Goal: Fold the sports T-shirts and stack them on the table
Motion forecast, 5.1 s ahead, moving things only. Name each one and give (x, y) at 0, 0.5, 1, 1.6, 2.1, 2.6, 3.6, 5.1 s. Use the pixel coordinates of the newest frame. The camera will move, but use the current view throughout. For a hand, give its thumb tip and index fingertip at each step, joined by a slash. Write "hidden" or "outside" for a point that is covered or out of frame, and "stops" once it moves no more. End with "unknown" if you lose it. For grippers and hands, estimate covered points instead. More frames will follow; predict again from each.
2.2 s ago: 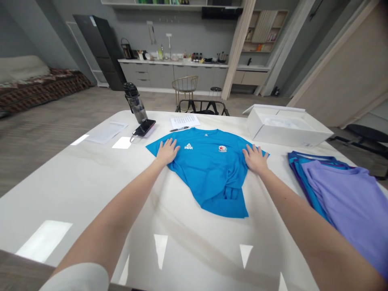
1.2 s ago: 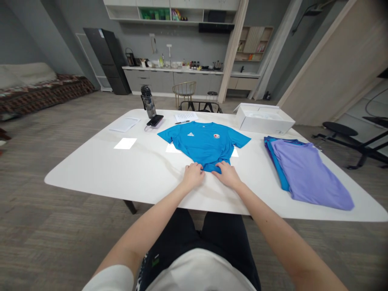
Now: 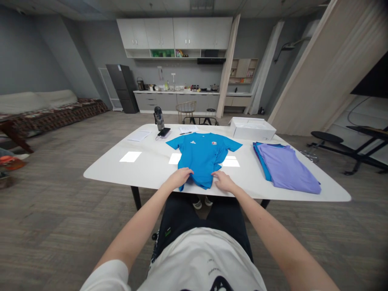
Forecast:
bright blue sports T-shirt: (202, 157) (202, 158) (207, 162) stops
left hand: (189, 173)/(194, 174) (184, 183)/(192, 183) (187, 184)/(187, 186) (187, 177)/(183, 178) (196, 167)/(195, 161) (180, 142)/(180, 140) (178, 141)/(180, 138) (201, 141)/(199, 139)
right hand: (217, 180)/(212, 174) (219, 172)/(219, 173) (232, 188)/(235, 191) (229, 181)/(236, 183) (223, 163)/(228, 166) (224, 145)/(226, 145) (227, 141)/(233, 140) (209, 141)/(211, 139)

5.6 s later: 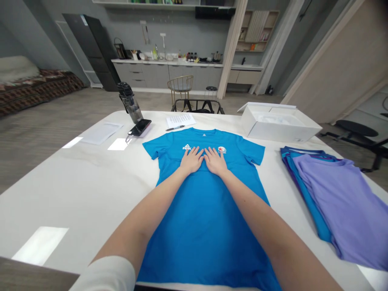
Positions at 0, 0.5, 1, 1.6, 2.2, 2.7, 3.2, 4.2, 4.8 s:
left hand: (203, 156)/(203, 149) (203, 168)/(203, 160) (195, 180)/(190, 167) (198, 207)/(194, 188) (191, 233)/(189, 208) (196, 257)/(198, 227) (189, 237)/(189, 211) (173, 144)/(164, 139) (167, 143)/(151, 142)
right hand: (206, 155)/(207, 148) (208, 166)/(207, 158) (217, 177)/(218, 166) (216, 201)/(217, 184) (234, 234)/(233, 209) (235, 259)/(233, 226) (237, 240)/(239, 213) (226, 150)/(232, 145) (243, 146)/(256, 147)

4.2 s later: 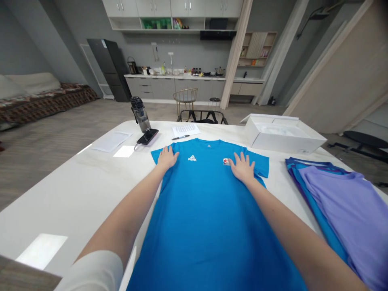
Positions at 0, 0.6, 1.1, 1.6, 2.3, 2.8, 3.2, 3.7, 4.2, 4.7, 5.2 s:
bright blue sports T-shirt: (209, 198) (209, 198) (209, 191) (211, 188) (213, 186) (209, 183) (200, 186) (200, 182) (198, 188) (200, 202) (202, 205)
left hand: (178, 152)/(170, 147) (172, 152)/(157, 150) (189, 148)/(184, 147) (243, 145)/(243, 144) (239, 144)/(241, 144) (219, 136)/(222, 144) (216, 155)/(213, 152) (201, 139)/(200, 137) (204, 152)/(205, 149) (211, 178)/(217, 175) (233, 200)/(234, 198)
right hand: (230, 159)/(236, 154) (247, 155)/(260, 157) (256, 156)/(264, 158) (268, 156)/(269, 156) (268, 155)/(271, 160) (224, 137)/(222, 139) (229, 148)/(228, 147) (222, 137)/(222, 137) (216, 153)/(216, 148) (223, 183)/(222, 178) (255, 223)/(256, 222)

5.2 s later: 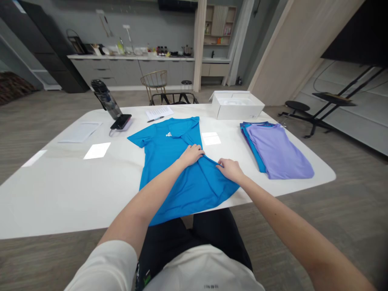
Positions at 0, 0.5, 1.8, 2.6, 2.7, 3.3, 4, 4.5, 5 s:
bright blue sports T-shirt: (181, 164) (180, 163) (176, 164) (177, 167) (177, 168) (176, 166) (179, 163) (181, 157) (178, 156)
left hand: (202, 156)/(204, 155) (211, 163)/(212, 162) (202, 211)/(202, 205) (212, 216)/(210, 211) (212, 215)/(209, 213) (206, 202)/(206, 194) (183, 135)/(183, 130) (173, 124)/(174, 123) (153, 127)/(152, 126)
right hand: (218, 165)/(219, 166) (230, 180)/(231, 180) (213, 199)/(214, 201) (221, 210)/(221, 212) (222, 211)/(223, 213) (217, 214)/(224, 209) (190, 134)/(190, 133) (195, 119)/(195, 119) (182, 117)/(183, 117)

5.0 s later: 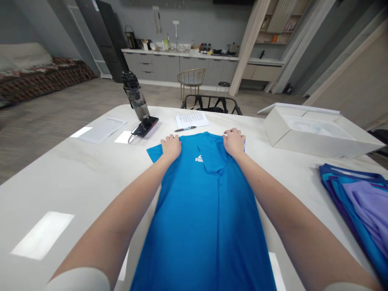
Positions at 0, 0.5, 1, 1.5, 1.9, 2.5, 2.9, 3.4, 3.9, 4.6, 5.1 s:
bright blue sports T-shirt: (206, 196) (203, 191) (210, 198) (215, 196) (214, 195) (220, 196) (220, 194) (221, 203) (223, 225) (227, 242) (230, 253)
left hand: (181, 142)/(179, 139) (155, 147)/(150, 147) (202, 121)/(201, 128) (204, 141)/(209, 139) (202, 135)/(201, 136) (203, 135)/(201, 135) (202, 136)/(201, 136) (214, 151)/(216, 146) (213, 209)/(208, 205) (197, 267)/(195, 256) outside
right hand: (222, 136)/(223, 134) (183, 138)/(183, 136) (204, 131)/(203, 128) (224, 153)/(228, 153) (227, 151)/(228, 152) (235, 146)/(240, 145) (239, 151)/(241, 144) (237, 157)/(236, 155) (219, 202)/(211, 192) (215, 233)/(208, 231) (219, 280)/(213, 272)

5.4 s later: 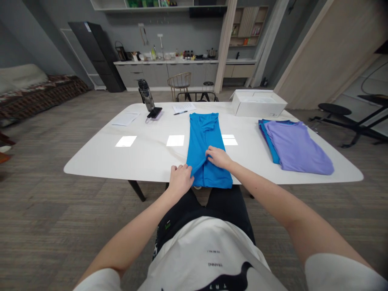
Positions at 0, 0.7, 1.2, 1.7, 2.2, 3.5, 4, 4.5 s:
bright blue sports T-shirt: (206, 148) (205, 147) (206, 147) (206, 148) (205, 148) (206, 136) stops
left hand: (192, 174)/(192, 174) (199, 183)/(203, 182) (191, 182)/(190, 183) (187, 186)/(188, 185) (185, 179)/(191, 182) (193, 143)/(193, 145) (198, 132)/(193, 134) (195, 128)/(194, 131)
right hand: (208, 158)/(205, 157) (211, 179)/(209, 179) (211, 177)/(210, 178) (212, 178)/(208, 181) (210, 178)/(207, 180) (223, 148)/(222, 149) (215, 136)/(220, 136) (218, 132)/(220, 135)

